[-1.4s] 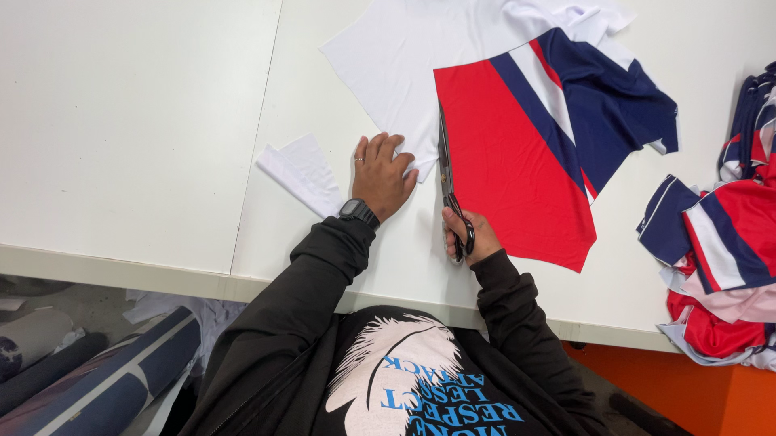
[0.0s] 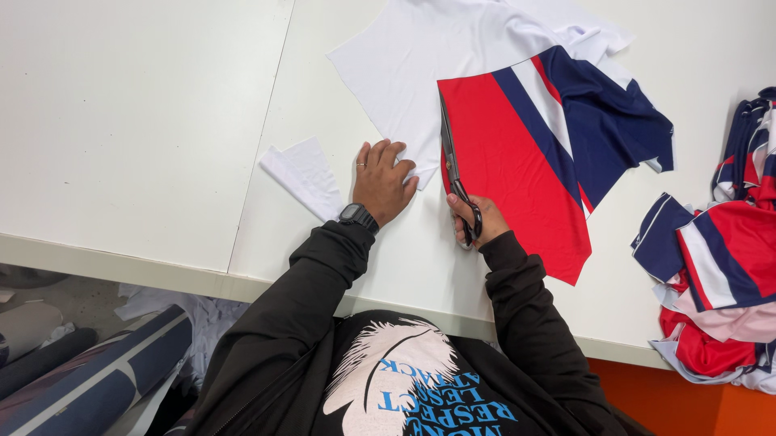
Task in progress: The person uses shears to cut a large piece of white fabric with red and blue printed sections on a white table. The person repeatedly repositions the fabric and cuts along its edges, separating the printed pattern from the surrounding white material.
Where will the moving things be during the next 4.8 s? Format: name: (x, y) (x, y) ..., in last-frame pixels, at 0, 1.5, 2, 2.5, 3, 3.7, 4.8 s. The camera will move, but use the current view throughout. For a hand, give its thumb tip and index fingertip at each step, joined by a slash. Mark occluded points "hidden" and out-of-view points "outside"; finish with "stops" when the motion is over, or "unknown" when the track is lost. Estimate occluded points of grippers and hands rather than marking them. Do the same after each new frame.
black tailor's shears: (456, 182) (507, 272) (605, 312) (572, 294) (564, 203) (527, 199) (571, 254)
red, white and navy printed sleeve panel: (548, 148) (571, 225) (562, 258) (570, 243) (528, 129) (538, 109) (540, 154)
large white fabric piece: (406, 67) (491, 99) (458, 180) (491, 140) (377, 133) (369, 111) (371, 124)
right hand: (451, 194)/(457, 215) (492, 309)/(531, 297) (571, 342)/(600, 343) (564, 310)/(604, 305) (550, 239)/(589, 227) (522, 236)/(555, 218) (541, 301)/(567, 294)

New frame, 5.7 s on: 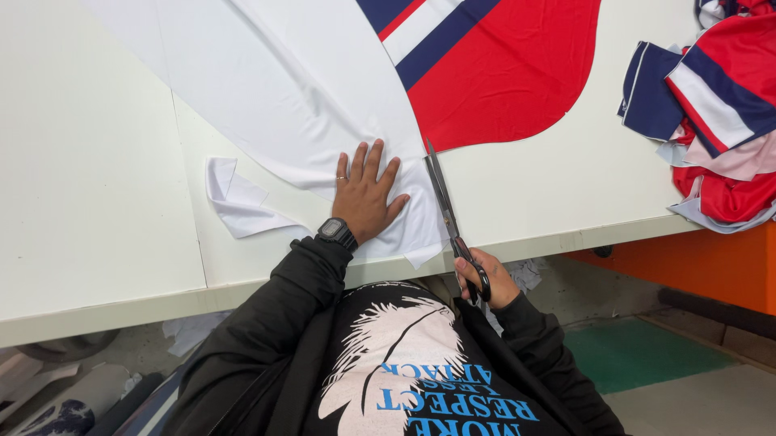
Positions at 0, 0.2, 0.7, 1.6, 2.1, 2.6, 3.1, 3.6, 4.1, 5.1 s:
black tailor's shears: (452, 228) (450, 225) (449, 220) (448, 216) (442, 197) (443, 196) (444, 193) (437, 175) (437, 174) (434, 154)
left hand: (404, 195)/(394, 158) (404, 195)/(394, 158) (405, 194)/(394, 159) (404, 193)/(393, 158) (403, 193)/(392, 158) (403, 193)/(392, 157) (404, 191)/(389, 154) (392, 136)/(352, 91) stops
right hand: (457, 257)/(460, 271) (454, 254)/(460, 268) (452, 250)/(457, 267) (453, 242)/(455, 259) (447, 224)/(451, 242) (446, 223)/(452, 242) (445, 222)/(454, 239) (444, 201)/(450, 223) (442, 201)/(450, 221) (443, 176)/(451, 200)

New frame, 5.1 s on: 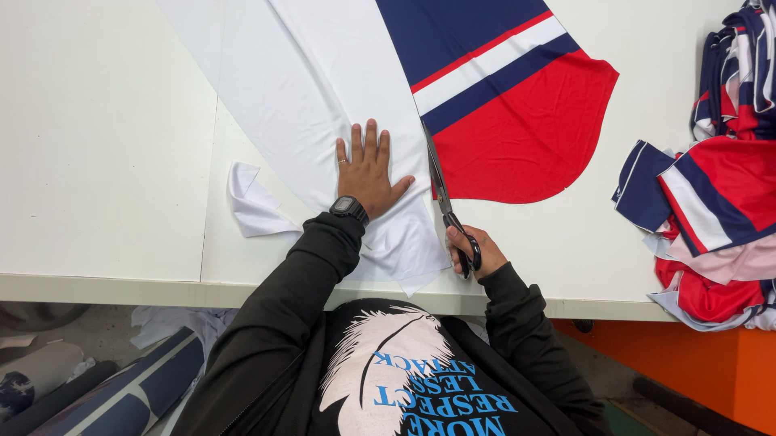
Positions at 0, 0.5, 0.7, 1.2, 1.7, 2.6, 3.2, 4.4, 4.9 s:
black tailor's shears: (445, 203) (445, 203) (445, 199) (443, 184) (443, 183) (439, 165) (437, 147) (434, 126) (431, 122)
right hand: (450, 225)/(452, 248) (447, 228)/(453, 248) (451, 221)/(454, 243) (449, 204)/(453, 226) (446, 204)/(452, 225) (440, 188)/(451, 205) (444, 166)/(450, 189) (442, 145)/(450, 168) (438, 139)/(445, 164)

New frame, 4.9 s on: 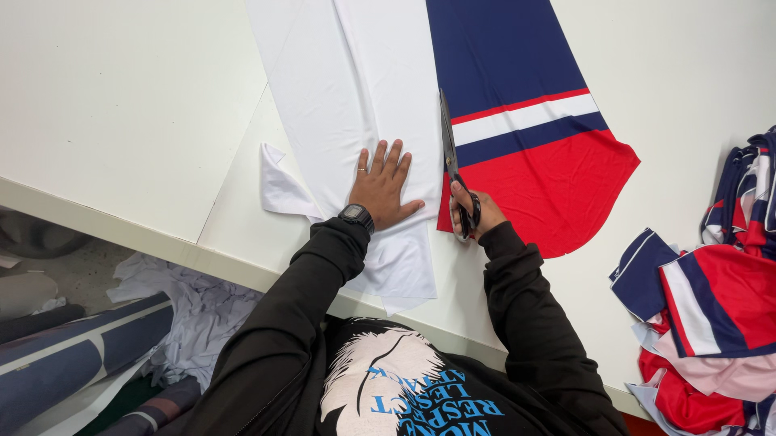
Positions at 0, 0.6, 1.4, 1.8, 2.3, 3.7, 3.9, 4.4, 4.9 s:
black tailor's shears: (453, 166) (452, 155) (451, 139) (452, 127) (451, 123) (446, 93) (445, 84) (446, 81) (446, 66)
small white fabric scrap: (284, 187) (296, 177) (301, 157) (302, 150) stops
right hand: (456, 182)/(455, 207) (449, 170)/(455, 194) (450, 154)/(455, 179) (454, 140)/(454, 168) (450, 134)/(454, 162) (447, 99)/(449, 131) (448, 89)/(449, 123) (442, 88)/(450, 116) (445, 71)/(448, 105)

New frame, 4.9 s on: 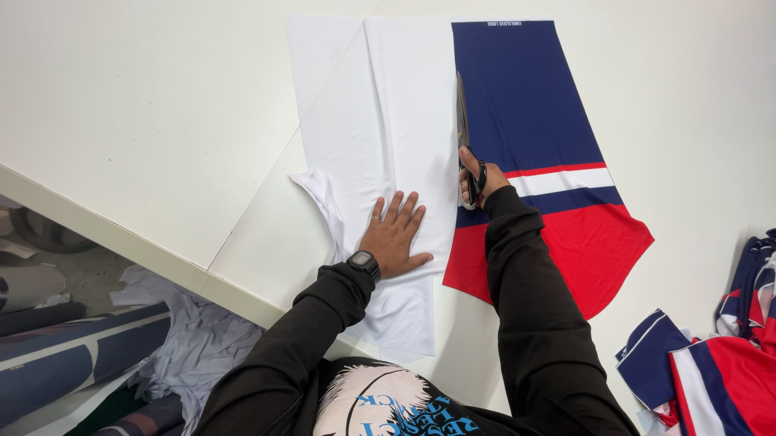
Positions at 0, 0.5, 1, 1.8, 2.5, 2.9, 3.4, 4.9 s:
black tailor's shears: (464, 142) (466, 138) (468, 128) (468, 119) (466, 110) (465, 106) (469, 96) (478, 90)
right hand: (463, 146)/(463, 175) (464, 142)/(465, 171) (467, 135)/(467, 163) (465, 124)/(467, 152) (464, 112)/(465, 142) (462, 109)/(465, 136) (466, 99)/(469, 128) (479, 94)/(481, 123)

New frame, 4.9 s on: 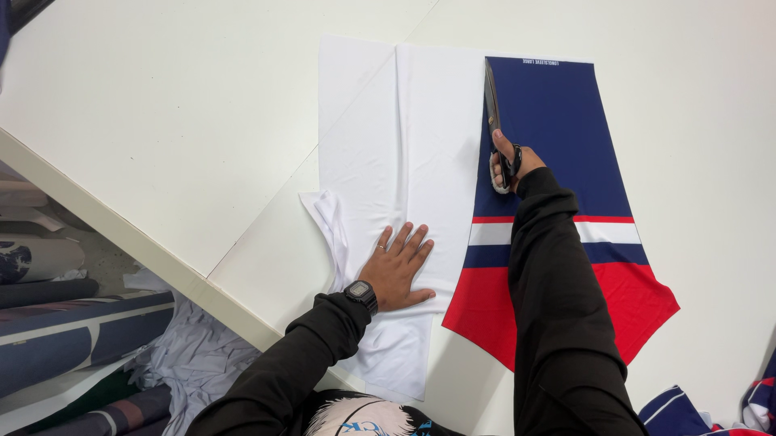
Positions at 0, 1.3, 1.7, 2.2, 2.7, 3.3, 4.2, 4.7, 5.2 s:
black tailor's shears: (495, 126) (507, 135) (552, 220) (523, 289) (441, 235) outside (586, 239) (514, 327) (404, 366)
red, white and navy printed sleeve panel: (570, 220) (570, 220) (570, 220) (570, 220) (570, 220) (522, 337) (469, 277) (538, 244) (538, 244)
large white fabric piece: (398, 212) (401, 208) (383, 236) (353, 220) (182, 344) hidden hidden hidden hidden
left hand: (432, 292)/(428, 240) (435, 294)/(426, 239) (360, 321)/(360, 300) (371, 256)/(363, 207) (198, 358)/(191, 344) (349, 280)/(345, 251) (312, 271)/(303, 231) (361, 305)/(369, 275) (370, 292)/(374, 275)
right hand: (495, 130)/(496, 159) (520, 139)/(510, 174) (530, 251)/(523, 256) (482, 317)/(503, 319) (423, 279)/(462, 266) outside (574, 281)/(604, 280) (485, 371)/(502, 365) (401, 411)/(403, 426)

